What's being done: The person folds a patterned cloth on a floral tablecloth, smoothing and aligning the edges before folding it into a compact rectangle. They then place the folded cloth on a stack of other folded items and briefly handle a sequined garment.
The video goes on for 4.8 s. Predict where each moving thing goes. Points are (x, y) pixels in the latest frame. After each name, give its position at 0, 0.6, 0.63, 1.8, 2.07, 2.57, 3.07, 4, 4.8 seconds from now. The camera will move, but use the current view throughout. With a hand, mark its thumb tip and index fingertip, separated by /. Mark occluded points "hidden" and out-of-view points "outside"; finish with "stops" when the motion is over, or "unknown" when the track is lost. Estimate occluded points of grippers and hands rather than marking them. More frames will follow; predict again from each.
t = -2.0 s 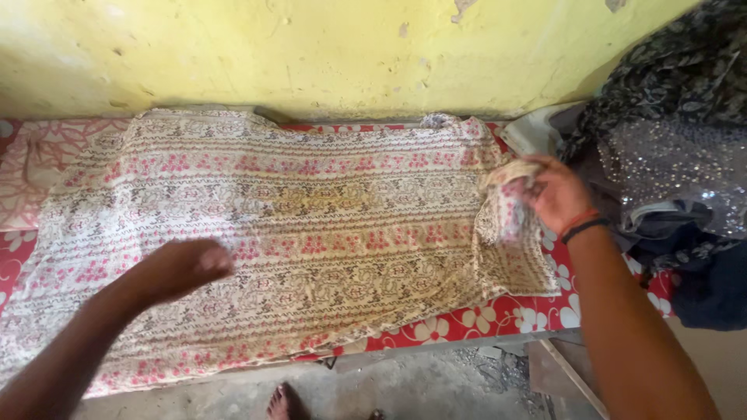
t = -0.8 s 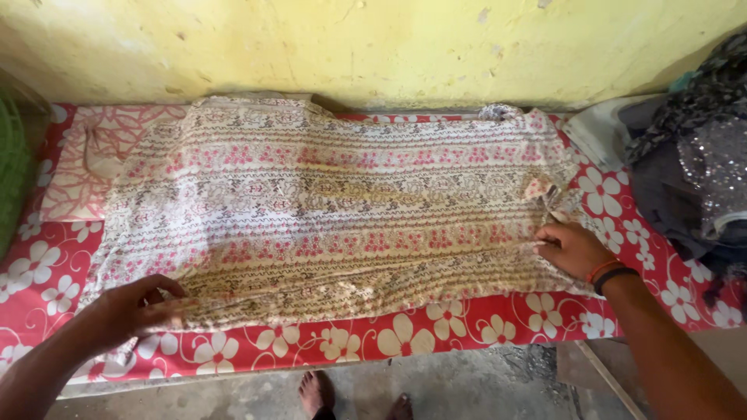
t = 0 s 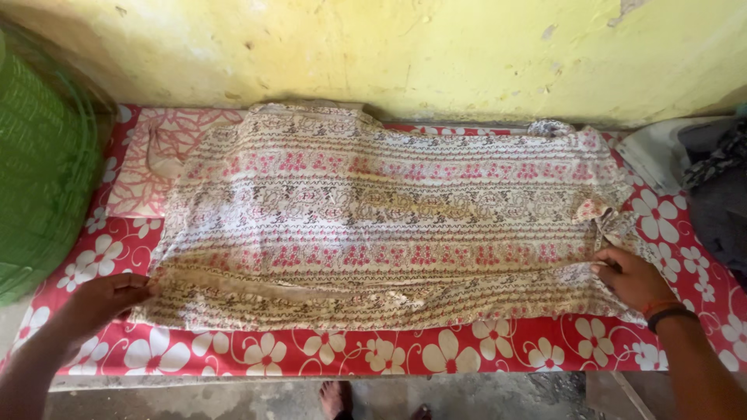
cream and pink patterned garment: (391, 222) (402, 223) (402, 223) (394, 220) (390, 219) (383, 215) (376, 225) (359, 225) (397, 211)
left hand: (147, 291)/(150, 293) (210, 298)/(209, 281) (211, 297)/(209, 281) (179, 280)/(177, 267) (175, 285)/(171, 276) (156, 284)/(154, 273) (169, 270)/(173, 245) (215, 275)/(194, 255) (580, 293)/(586, 277)
right hand: (595, 268)/(596, 266) (500, 262)/(493, 250) (478, 267)/(472, 258) (364, 283)/(369, 277) (362, 285)/(370, 279) (460, 277)/(465, 265) (454, 283)/(456, 267) (617, 215)/(615, 203) (715, 145)/(717, 142)

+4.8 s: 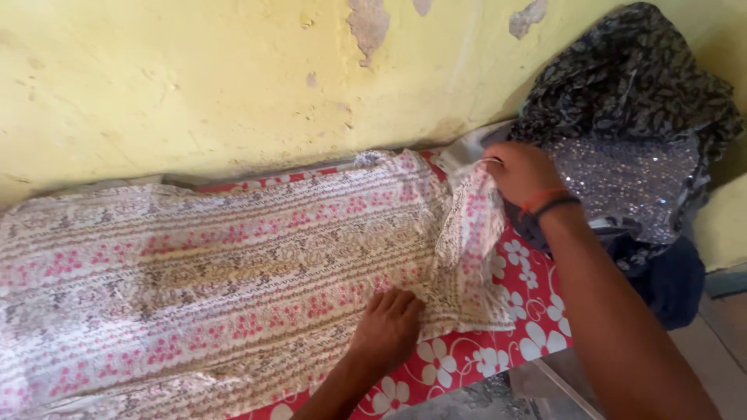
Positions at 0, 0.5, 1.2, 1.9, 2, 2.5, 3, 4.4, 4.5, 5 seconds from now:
cream and pink patterned garment: (210, 292) (224, 288) (232, 287) (227, 291) (230, 294) (211, 294) (211, 297) (209, 290) (206, 291) (216, 292)
left hand: (419, 321)/(422, 303) (440, 339)/(428, 290) (424, 328)/(415, 282) (332, 353)/(311, 302) (321, 361)/(301, 309) (63, 396)/outside (53, 390)/outside (373, 256)/(392, 265) (361, 255)/(386, 267) (357, 287)/(341, 272)
right hand: (485, 160)/(488, 156) (492, 294)/(509, 297) (506, 313)/(509, 305) (481, 307)/(482, 280) (415, 329)/(420, 291) (399, 350)/(407, 304) (432, 286)/(428, 283) (439, 230)/(447, 233) (403, 283)/(412, 287) (485, 320)/(486, 291)

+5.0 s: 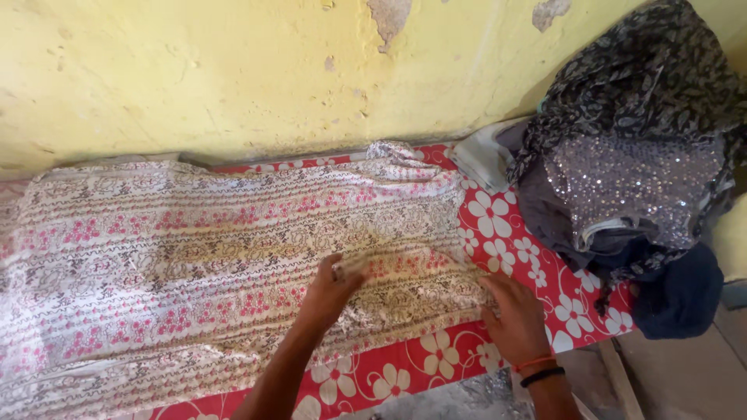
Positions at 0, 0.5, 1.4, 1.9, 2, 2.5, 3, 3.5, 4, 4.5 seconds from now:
cream and pink patterned garment: (216, 274) (215, 279) (227, 276) (236, 283) (238, 283) (231, 276) (226, 283) (234, 286) (223, 291) (228, 286)
left hand: (356, 272)/(341, 258) (346, 275)/(330, 255) (402, 306)/(391, 264) (338, 320)/(314, 273) (326, 322)/(303, 277) (125, 402)/(85, 355) (15, 408)/outside (91, 394)/(77, 370) (77, 403)/(25, 360) (22, 409)/outside
right hand: (484, 305)/(485, 277) (498, 301)/(492, 270) (422, 291)/(415, 269) (416, 290)/(427, 251) (416, 289)/(426, 250) (426, 287)/(433, 251) (381, 294)/(385, 257) (346, 302)/(357, 261) (266, 353)/(277, 309) (275, 345)/(280, 307)

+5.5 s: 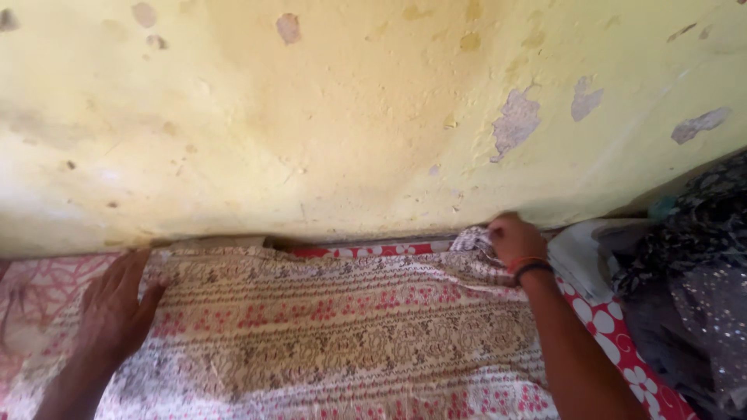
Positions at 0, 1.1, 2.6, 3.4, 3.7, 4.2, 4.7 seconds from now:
cream and pink patterned garment: (303, 344) (302, 341) (285, 386) (291, 403) (284, 403) (283, 400) (287, 391)
left hand: (161, 281)/(143, 248) (130, 281)/(124, 249) (56, 348)/(49, 333) (60, 344)/(55, 326) (44, 357)/(50, 343) (64, 340)/(75, 323) (73, 307)/(76, 300)
right hand: (489, 227)/(490, 226) (520, 272)/(540, 260) (583, 355)/(580, 350) (303, 313)/(284, 296) (320, 291)/(315, 288) (310, 304)/(308, 296) (308, 293)/(310, 288)

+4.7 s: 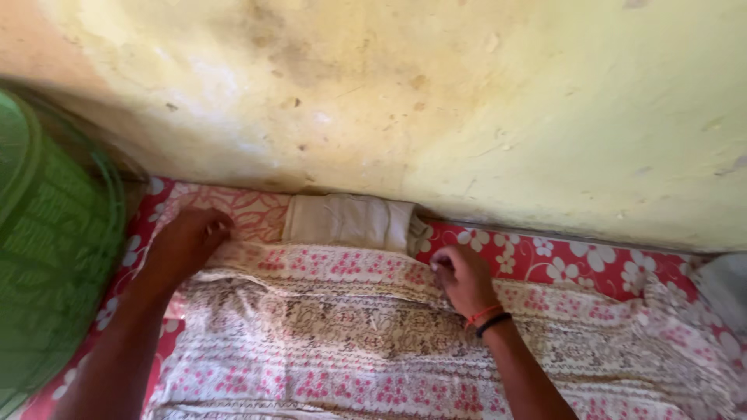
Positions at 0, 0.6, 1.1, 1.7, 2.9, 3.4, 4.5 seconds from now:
cream and pink patterned garment: (414, 352) (413, 362) (425, 370) (419, 360) (454, 359) (485, 368) (429, 337)
left hand: (226, 233)/(227, 227) (219, 271)/(218, 259) (241, 250)/(262, 228) (353, 295)/(350, 243) (463, 320)/(472, 301) (570, 310)/(580, 325) (500, 275)/(499, 285)
right hand: (437, 264)/(440, 260) (416, 304)/(425, 270) (428, 307)/(429, 289) (507, 312)/(527, 280) outside (618, 370)/(600, 349) (672, 316)/(671, 313)

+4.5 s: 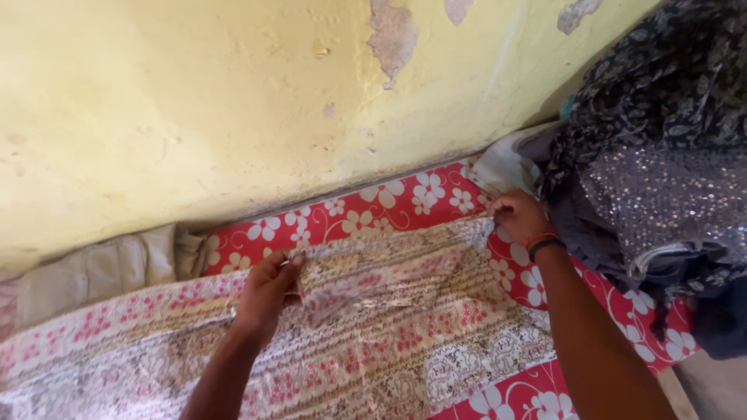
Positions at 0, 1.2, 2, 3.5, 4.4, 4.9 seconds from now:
cream and pink patterned garment: (263, 350) (277, 347) (275, 345) (264, 356) (239, 376) (225, 384)
left hand: (296, 260)/(304, 268) (304, 265)/(307, 272) (293, 279)/(294, 283) (360, 300)/(336, 256) (347, 375)/(333, 322) outside/(298, 374)
right hand: (493, 213)/(492, 212) (490, 222)/(478, 218) (493, 200)/(488, 193) (428, 254)/(441, 219) (369, 344)/(373, 300) (353, 354)/(359, 313)

